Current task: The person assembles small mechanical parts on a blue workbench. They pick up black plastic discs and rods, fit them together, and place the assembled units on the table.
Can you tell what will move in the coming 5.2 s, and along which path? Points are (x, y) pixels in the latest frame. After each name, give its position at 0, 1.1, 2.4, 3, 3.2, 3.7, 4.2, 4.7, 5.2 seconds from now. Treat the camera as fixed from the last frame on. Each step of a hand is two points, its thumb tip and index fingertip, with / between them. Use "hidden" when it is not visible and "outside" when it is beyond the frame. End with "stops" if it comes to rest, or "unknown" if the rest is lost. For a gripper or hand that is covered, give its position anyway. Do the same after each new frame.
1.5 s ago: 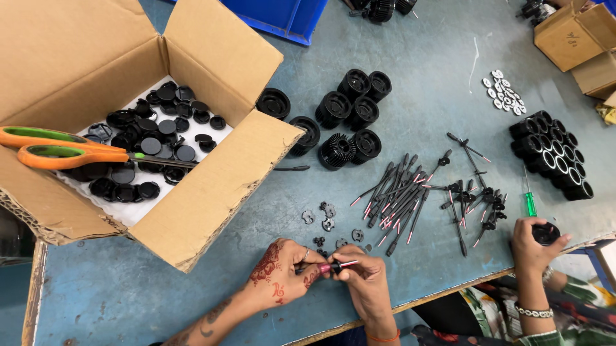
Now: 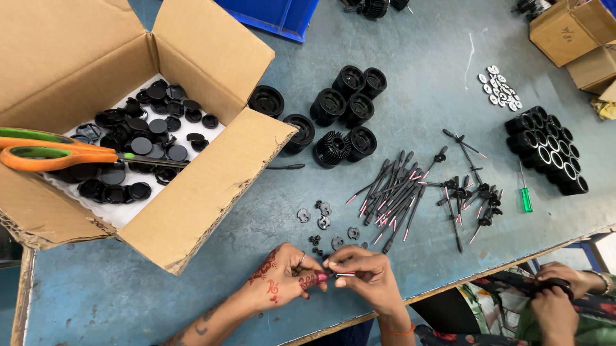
black cable rod with pink tip: (324, 274) (327, 270) (322, 273) (325, 252) (337, 251) (362, 264) (340, 265) stops
small black plastic disc: (331, 274) (336, 270) (331, 271) (334, 247) (345, 246) (337, 249) (330, 252) (328, 251) (331, 257)
left hand: (323, 276)/(328, 281) (327, 270)/(331, 268) (322, 276)/(324, 273) (323, 258)/(332, 248) (318, 273)/(340, 249) (321, 259)/(326, 236) (320, 255)/(327, 243) (314, 245)/(324, 242) (321, 262)/(330, 247)
right hand: (336, 285)/(333, 267) (337, 278)/(336, 260) (332, 281)/(333, 263) (333, 262)/(342, 247) (344, 257)/(352, 243) (359, 265)/(355, 250) (328, 258)/(335, 255) (328, 257)/(334, 249) (335, 262)/(339, 255)

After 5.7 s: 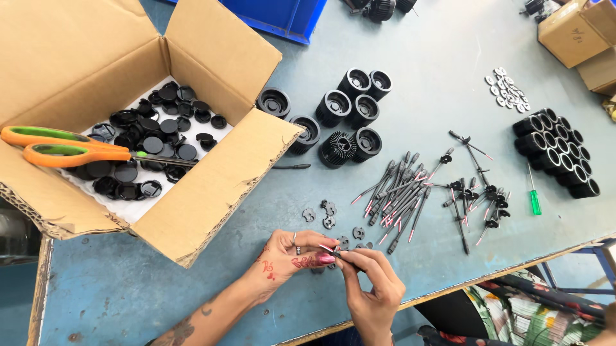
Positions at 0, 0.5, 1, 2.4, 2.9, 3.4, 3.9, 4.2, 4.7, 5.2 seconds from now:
black cable rod with pink tip: (347, 261) (346, 263) (348, 272) (342, 264) (341, 266) (339, 273) (340, 257) (339, 258) (336, 259) (340, 262)
left hand: (326, 258)/(334, 245) (327, 262)/(334, 247) (325, 262)/(335, 248) (324, 263)/(330, 243) (325, 265)/(331, 248) (328, 266)/(334, 255) (318, 248)/(327, 244) (320, 251)/(327, 242) (320, 262)/(328, 243) (318, 263)/(326, 248)
right hand: (341, 259)/(347, 252) (342, 260)/(344, 253) (346, 264)/(339, 262) (337, 260)/(339, 260) (342, 265)/(338, 266) (344, 267)/(336, 270) (340, 258)/(337, 262) (338, 256)/(335, 259) (334, 256)/(332, 261) (333, 262)/(343, 271)

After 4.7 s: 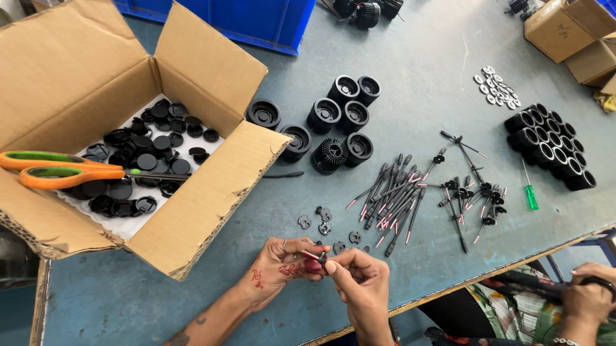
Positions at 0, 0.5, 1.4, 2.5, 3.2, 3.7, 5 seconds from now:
black cable rod with pink tip: (332, 266) (337, 269) (336, 274) (338, 272) (324, 267) (284, 241) (296, 255)
small black plastic disc: (323, 259) (327, 265) (333, 263) (331, 265) (320, 265) (341, 249) (336, 248)
left hand: (316, 270)/(324, 250) (315, 271)/(322, 256) (320, 268)/(330, 253) (320, 269)/(329, 256) (318, 272)/(324, 258) (284, 221)/(295, 231) (308, 243)/(315, 250)
right hand: (330, 263)/(329, 268) (330, 269)/(340, 278) (340, 271)/(334, 271) (339, 275)/(336, 272) (326, 274)/(325, 273) (351, 250)/(351, 243) (337, 254)/(337, 245)

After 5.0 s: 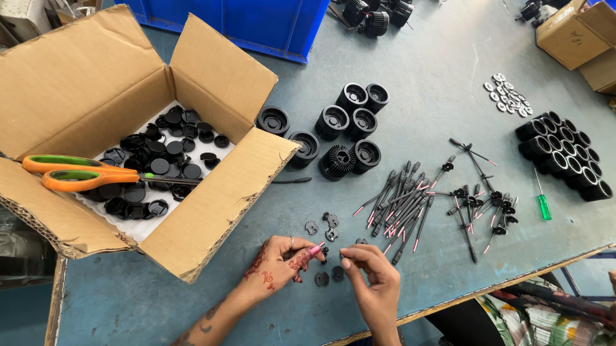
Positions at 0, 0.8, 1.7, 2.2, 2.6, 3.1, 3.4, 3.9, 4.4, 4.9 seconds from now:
black cable rod with pink tip: (303, 262) (309, 270) (309, 270) (309, 270) (310, 272) (308, 271) (311, 271) (309, 268) (318, 266) (309, 267)
small black plastic disc: (344, 256) (332, 264) (331, 266) (330, 265) (329, 266) (320, 267) (322, 270) (323, 266) stops
left hand: (315, 250)/(322, 257) (320, 270)/(321, 271) (322, 270)/(322, 277) (322, 270)/(321, 276) (323, 273)/(323, 274) (314, 274)/(328, 257) (314, 276)/(325, 246) (311, 272)/(311, 268) stops
right hand: (344, 261)/(344, 252) (339, 265)/(334, 255) (338, 267)/(333, 259) (336, 268)/(332, 262) (335, 270)/(330, 262) (341, 266)/(337, 257) (330, 272)/(327, 266) (343, 264)/(339, 255) (339, 262)/(336, 260) (338, 256)/(335, 252)

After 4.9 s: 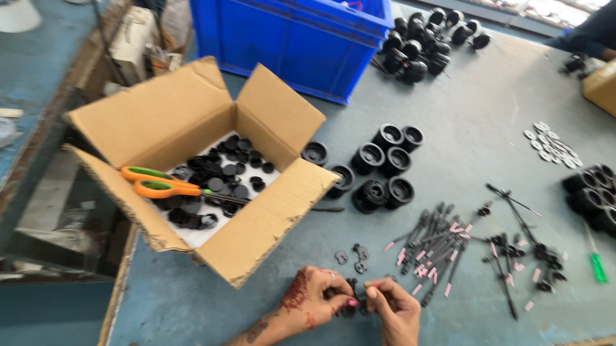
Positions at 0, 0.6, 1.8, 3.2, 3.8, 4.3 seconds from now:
black cable rod with pink tip: (343, 295) (344, 295) (325, 312) (341, 308) (336, 319) (337, 323)
small black plastic disc: (359, 297) (367, 292) (347, 299) (358, 301) (355, 307) (353, 312)
right hand: (370, 289)/(368, 284) (382, 290)/(377, 285) (369, 282)/(366, 286) (371, 286)/(356, 288) (381, 282)/(369, 291) (386, 285)/(377, 295)

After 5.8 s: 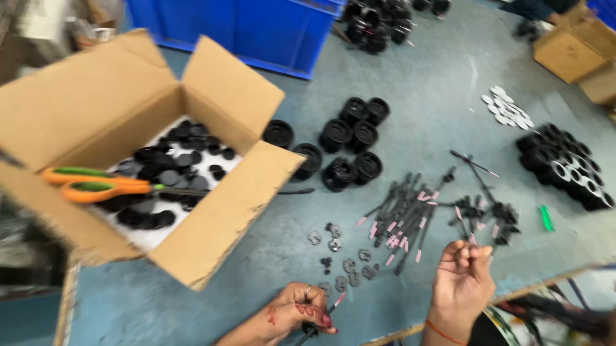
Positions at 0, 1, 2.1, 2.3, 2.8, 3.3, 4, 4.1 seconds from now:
black cable rod with pink tip: (316, 324) (347, 314) (421, 284) (474, 246) (476, 240) stops
small black plastic disc: (310, 329) (347, 318) (416, 279) (471, 233) stops
left hand: (323, 316)/(314, 322) (307, 283)/(315, 270) (295, 270)/(303, 267) (293, 268)/(300, 268) (291, 269)/(303, 265) (284, 211)/(286, 208) (293, 214)/(295, 208) (296, 214)/(299, 208)
right hand: (494, 249)/(477, 255) (481, 254)/(474, 247) (433, 281)/(434, 278) (487, 271)/(495, 262) (425, 259)/(426, 256) (419, 251)/(417, 249) (431, 227)/(425, 218) (425, 223)/(420, 215)

